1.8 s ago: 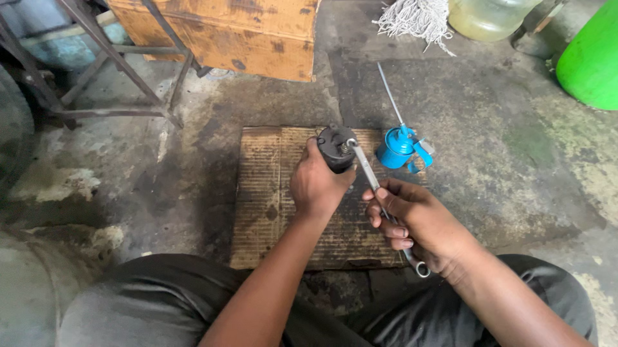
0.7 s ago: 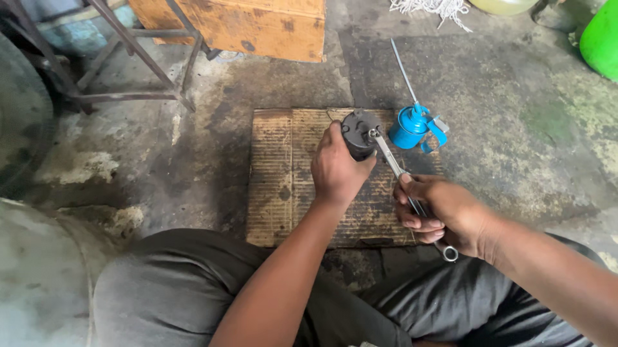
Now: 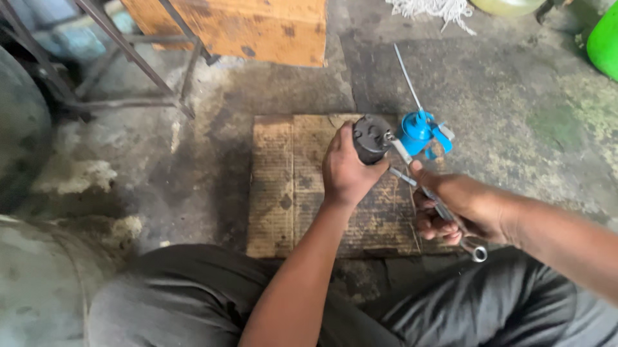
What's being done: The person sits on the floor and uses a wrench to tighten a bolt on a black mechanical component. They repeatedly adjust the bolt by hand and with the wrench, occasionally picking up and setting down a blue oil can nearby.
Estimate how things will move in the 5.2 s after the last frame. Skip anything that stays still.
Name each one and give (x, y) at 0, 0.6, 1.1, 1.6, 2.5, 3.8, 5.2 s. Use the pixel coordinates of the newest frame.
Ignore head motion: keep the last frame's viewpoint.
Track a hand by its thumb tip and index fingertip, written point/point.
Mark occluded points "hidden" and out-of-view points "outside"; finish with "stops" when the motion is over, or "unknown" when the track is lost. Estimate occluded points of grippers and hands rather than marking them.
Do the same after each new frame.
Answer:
black cylindrical motor: (372, 139) (378, 142) (379, 140) (380, 146) (408, 170) (364, 135) (369, 134)
silver ring wrench: (433, 196) (444, 192) (437, 168) (448, 145) (446, 121) (392, 214) (392, 214)
small metal nut: (389, 137) (398, 140) (401, 136) (397, 147) (426, 181) (379, 135) (384, 134)
left hand: (386, 157)/(353, 122) (387, 162)/(367, 130) (386, 161)/(365, 127) (388, 168)/(369, 131) (397, 192)/(398, 153) (376, 157)/(359, 118) (376, 163)/(367, 122)
right hand: (414, 163)/(433, 206) (424, 165)/(437, 210) (429, 160)/(449, 200) (442, 149)/(464, 165) (421, 135)/(439, 123) (379, 140)/(387, 135) (382, 140)/(384, 119)

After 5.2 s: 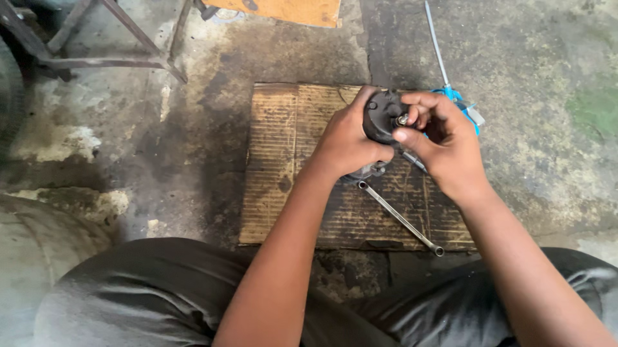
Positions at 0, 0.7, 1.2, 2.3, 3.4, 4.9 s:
black cylindrical motor: (383, 120) (386, 120) (390, 122) (392, 120) (402, 129) (394, 126)
small metal nut: (402, 120) (407, 120) (415, 120) (411, 123) (428, 132) (421, 125)
left hand: (389, 155)/(383, 105) (392, 154)/(386, 102) (398, 157)/(394, 98) (394, 156)/(391, 100) (404, 167)/(403, 104) (399, 160)/(396, 101)
right hand: (399, 129)/(404, 103) (403, 130)/(416, 94) (407, 130)/(420, 106) (411, 141)/(436, 80) (410, 141)/(427, 109) (411, 134)/(420, 118)

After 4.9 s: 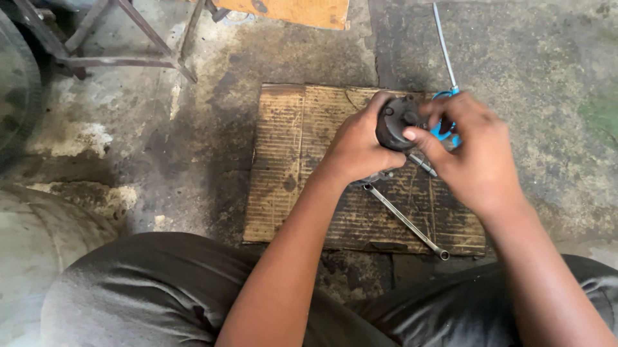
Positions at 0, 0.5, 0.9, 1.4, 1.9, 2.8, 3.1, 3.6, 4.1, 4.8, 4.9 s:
small metal nut: (423, 124) (422, 124) (409, 117) (413, 120) (412, 124) (409, 127) (409, 122) (408, 127) hidden hidden hidden
right hand: (413, 133)/(422, 117) (419, 135)/(419, 120) (426, 124)/(436, 105) (428, 127)/(423, 109) (424, 128)/(420, 115) (413, 123)/(421, 111) (418, 122)/(427, 104) (423, 138)/(404, 120) (403, 123)/(428, 123) (399, 118)/(420, 113) (401, 120)/(419, 115)

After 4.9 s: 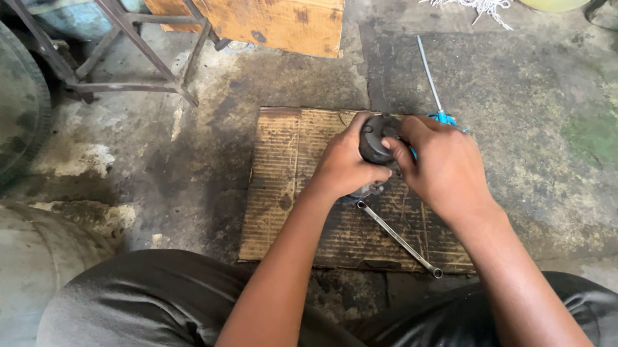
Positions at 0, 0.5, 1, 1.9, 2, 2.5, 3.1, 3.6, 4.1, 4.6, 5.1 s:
right hand: (388, 143)/(405, 139) (419, 161)/(397, 149) (396, 152)/(404, 141) (419, 159)/(405, 155) (419, 154)/(406, 150) (396, 159)/(396, 144) (397, 154)/(407, 143) (400, 147)/(412, 137) (397, 146)/(414, 144) (398, 157)/(403, 147) (392, 144)/(418, 152)

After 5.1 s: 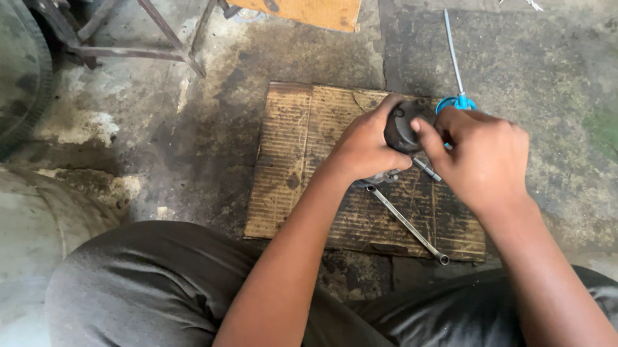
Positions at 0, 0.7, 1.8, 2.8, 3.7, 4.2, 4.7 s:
right hand: (419, 126)/(445, 135) (450, 125)/(446, 117) (423, 138)/(438, 131) (417, 135)/(441, 135) (416, 125)/(443, 129) (429, 140)/(427, 127) (425, 129)/(450, 131)

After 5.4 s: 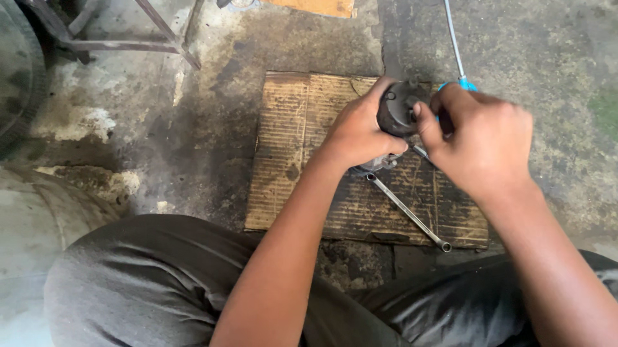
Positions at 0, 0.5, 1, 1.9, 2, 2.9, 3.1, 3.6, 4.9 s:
right hand: (421, 105)/(441, 110) (424, 107)/(439, 98) (448, 124)/(419, 103) (419, 113)/(420, 103) (422, 114)/(413, 98) (418, 113)/(422, 86) (415, 113)/(419, 98) (420, 114)/(408, 82) (409, 120)/(414, 107)

